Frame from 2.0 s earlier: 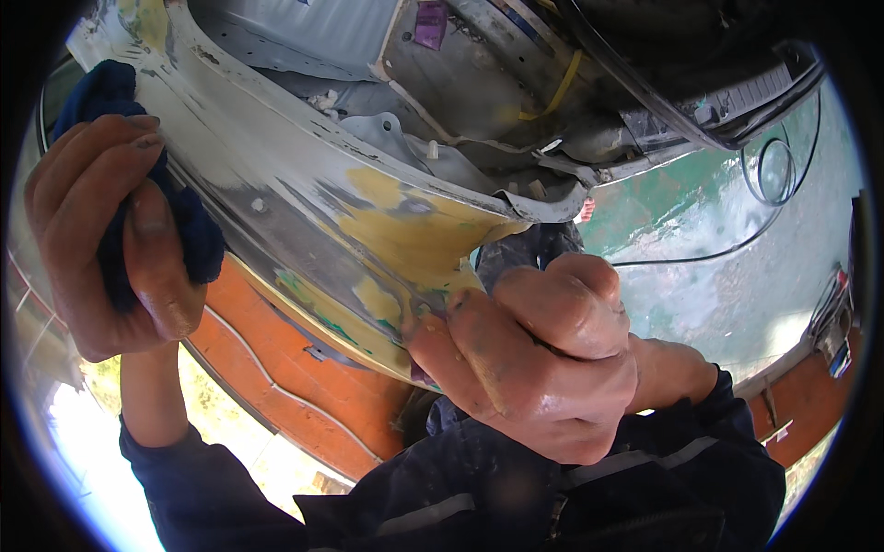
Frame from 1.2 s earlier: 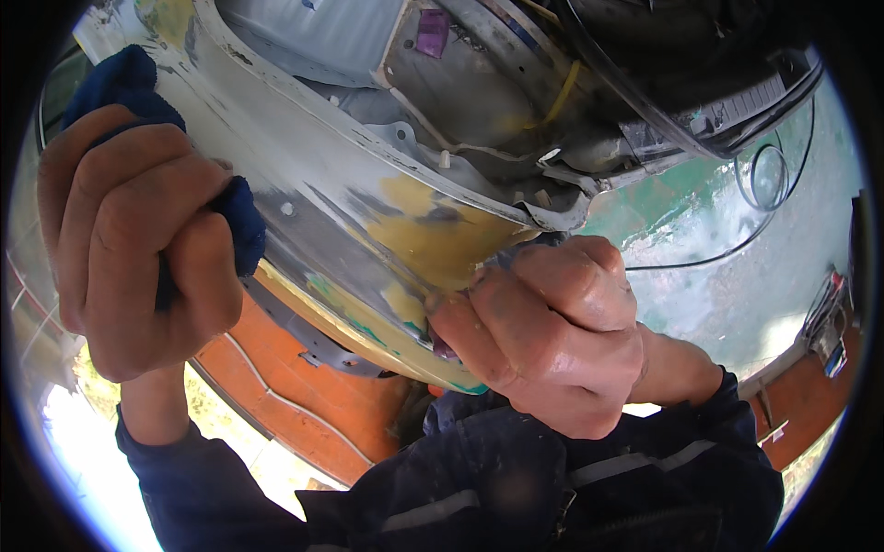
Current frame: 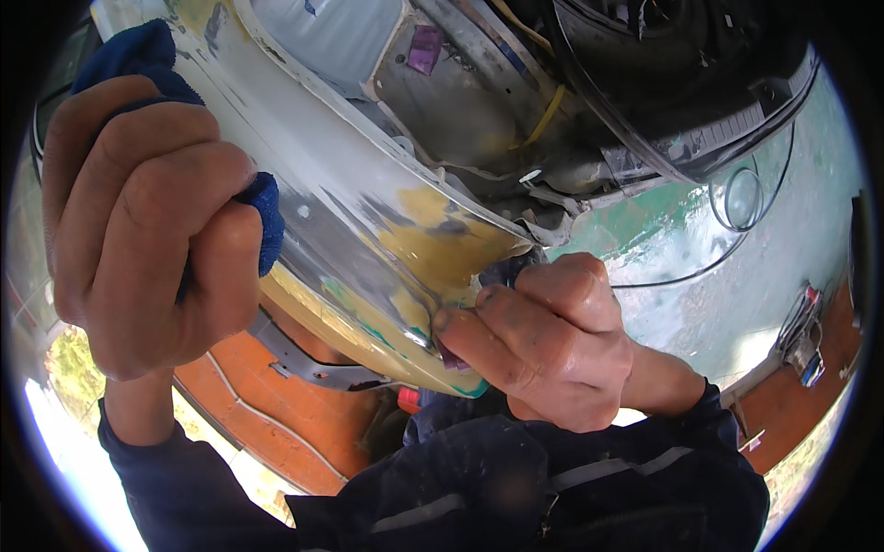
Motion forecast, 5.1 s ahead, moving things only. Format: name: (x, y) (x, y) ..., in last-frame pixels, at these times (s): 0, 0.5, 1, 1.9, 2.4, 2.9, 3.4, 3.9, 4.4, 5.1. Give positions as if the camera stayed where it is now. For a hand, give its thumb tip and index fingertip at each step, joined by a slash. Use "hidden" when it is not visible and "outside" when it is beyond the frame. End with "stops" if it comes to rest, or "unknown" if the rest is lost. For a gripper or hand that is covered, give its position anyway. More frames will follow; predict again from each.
blue cloth: (173, 138) (255, 212) (260, 218) (201, 198) (233, 181) (193, 178) (161, 177) (136, 176) (124, 194) (132, 198)
folded purple sandpaper: (450, 355) (468, 294) (466, 313) (481, 266) (505, 269) (494, 234) (433, 191) (455, 214) (498, 222) (441, 180)
left hand: (213, 191)/(211, 158) (212, 207)/(211, 161) (175, 214)/(186, 175) (246, 215)/(256, 173) (264, 199)/(272, 155) (278, 170)/(285, 120) (291, 152)/(297, 97) (302, 141)/(311, 82) (297, 148)/(301, 86) (301, 145)/(303, 76)
right hand: (483, 351)/(473, 316) (508, 308)/(474, 287) (515, 333)/(472, 296) (500, 247)/(466, 262) (547, 262)/(492, 262) (545, 246)/(495, 232) (507, 200)/(430, 188) (509, 244)/(441, 194) (545, 226)/(492, 213) (505, 176)/(416, 162)

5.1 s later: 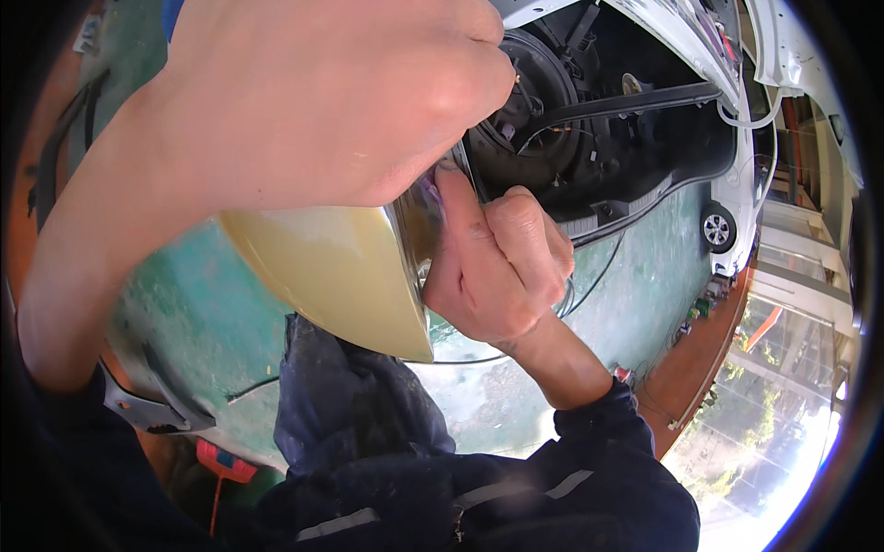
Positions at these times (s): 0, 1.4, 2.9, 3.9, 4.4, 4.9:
blue cloth: (170, 17) (183, 10) (379, 158) (337, 28) (343, 35) (342, 35)
folded purple sandpaper: (430, 193) (420, 202) (430, 257) (452, 268) (448, 271) (463, 257)
left hand: (367, 112)/(419, 73) (364, 110)/(429, 65) (355, 178)/(388, 147) (318, 24)/(346, 0) (315, 43)/(338, 14) (310, 35)/(338, 12)
right hand: (462, 208)/(440, 172) (454, 227)/(437, 176) (399, 257)/(443, 253) (424, 250)/(489, 260) (420, 252)/(487, 261) (427, 240)/(500, 249)

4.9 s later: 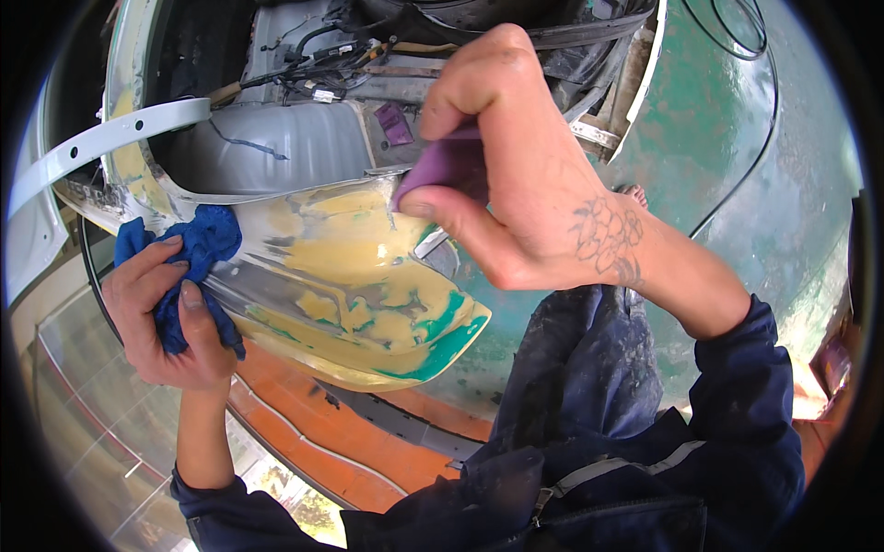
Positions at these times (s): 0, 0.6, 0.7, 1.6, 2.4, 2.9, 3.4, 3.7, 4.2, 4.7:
blue cloth: (191, 259) (191, 261) (193, 254) (193, 260) (195, 260) (191, 271) (188, 282) (187, 281) (183, 275) (191, 276)
folded purple sandpaper: (447, 168) (472, 169) (481, 164) (373, 203) (489, 179) (474, 342) (448, 340) (439, 342) (357, 351) (409, 348)
left hand: (182, 290)/(175, 268) (179, 294)/(171, 268) (186, 279)/(176, 258) (183, 293)/(173, 267) (183, 301)/(173, 272) (188, 313)/(174, 290) (188, 321)/(178, 289) (186, 315)/(177, 288) (192, 313)/(175, 285) (198, 306)/(182, 281)
right hand: (419, 195)/(428, 121) (442, 202)/(459, 127) (439, 198)/(463, 118) (394, 236)/(329, 183) (503, 217)/(434, 160) (481, 359)/(436, 312) (456, 355)/(377, 291) (462, 350)/(382, 289) (421, 350)/(326, 290) (485, 329)/(359, 285)

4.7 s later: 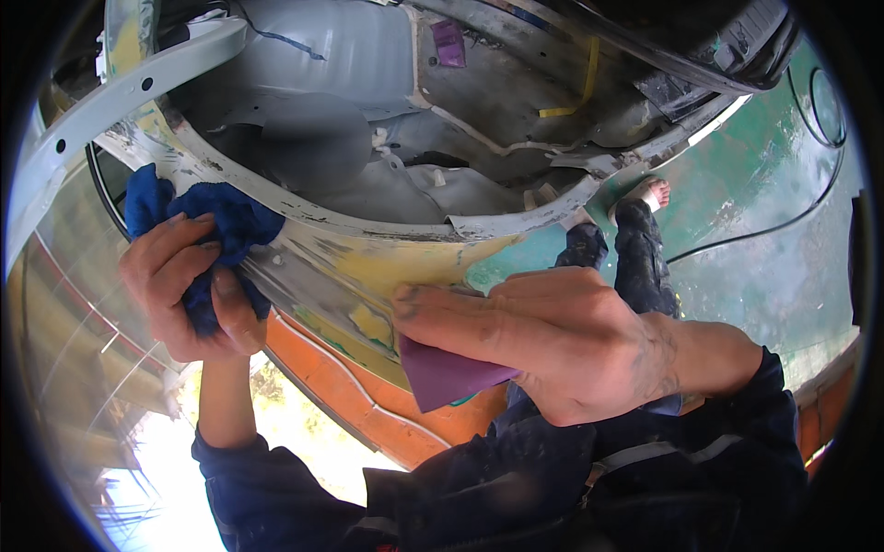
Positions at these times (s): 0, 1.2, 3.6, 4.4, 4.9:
blue cloth: (214, 237) (227, 230) (236, 233) (232, 225) (230, 234)
folded purple sandpaper: (445, 364) (474, 423) (473, 378) (443, 358) (404, 349)
left hand: (223, 270)/(205, 245) (220, 261)/(219, 246) (217, 288)/(215, 240) (217, 289)/(213, 244) (213, 280)/(213, 241)
right hand: (506, 349)/(415, 311) (464, 416)/(439, 359) (476, 358)/(441, 341) (436, 339)/(401, 323) (415, 326)/(384, 322)

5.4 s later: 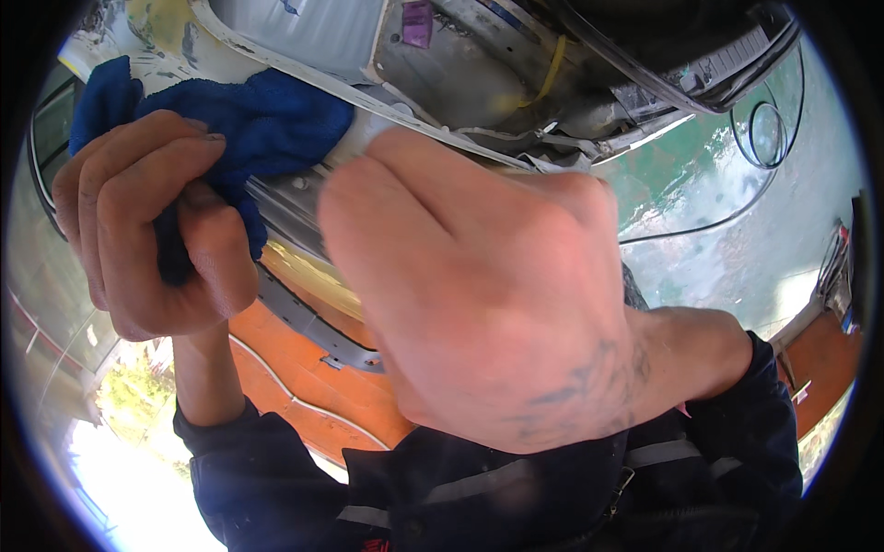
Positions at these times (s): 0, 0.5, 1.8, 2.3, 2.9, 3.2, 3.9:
blue cloth: (228, 138) (222, 133) (225, 139) (213, 143) (208, 142) (213, 143) (192, 155)
folded purple sandpaper: (494, 300) (536, 302) hidden (554, 386) (545, 395) (537, 376) (596, 330)
left hand: (181, 190)/(190, 140) (242, 140)/(224, 82) (193, 152)/(202, 91) (179, 161)/(188, 98) (170, 183)/(176, 109) (175, 185)/(177, 107) (163, 192)/(165, 120)
right hand: (401, 287)/(425, 269) (525, 300)/(529, 298) (494, 310)/(499, 302) (537, 353)/(527, 301) (509, 359)/(497, 318) (501, 341)/(498, 307) (578, 322)/(559, 287)

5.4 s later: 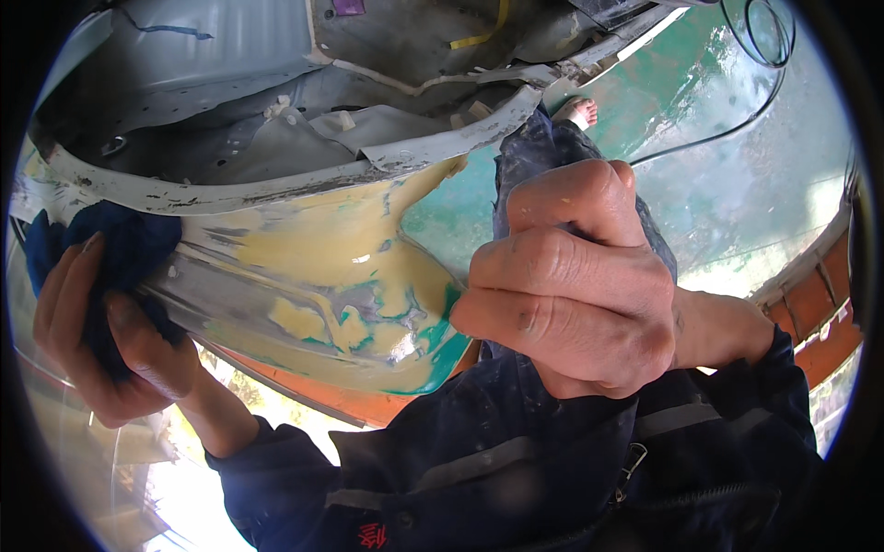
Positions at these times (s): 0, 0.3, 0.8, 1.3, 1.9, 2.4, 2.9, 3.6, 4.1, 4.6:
blue cloth: (113, 262) (116, 257) (116, 256) (112, 263) (109, 265) (124, 250) (166, 289) (288, 368) (306, 409) (555, 340)
folded purple sandpaper: hidden hidden hidden (546, 240) (484, 321) (470, 352) (523, 344) (398, 327) (436, 324) (489, 309)
right hand: (507, 364)/(488, 305) (512, 339)/(494, 299) (511, 339)/(494, 297) (521, 252)/(514, 236) (476, 289)/(467, 277) (455, 316)/(436, 297) (494, 309)/(446, 328) (441, 318)/(452, 322) (441, 321)/(454, 323) (467, 352)/(390, 316)

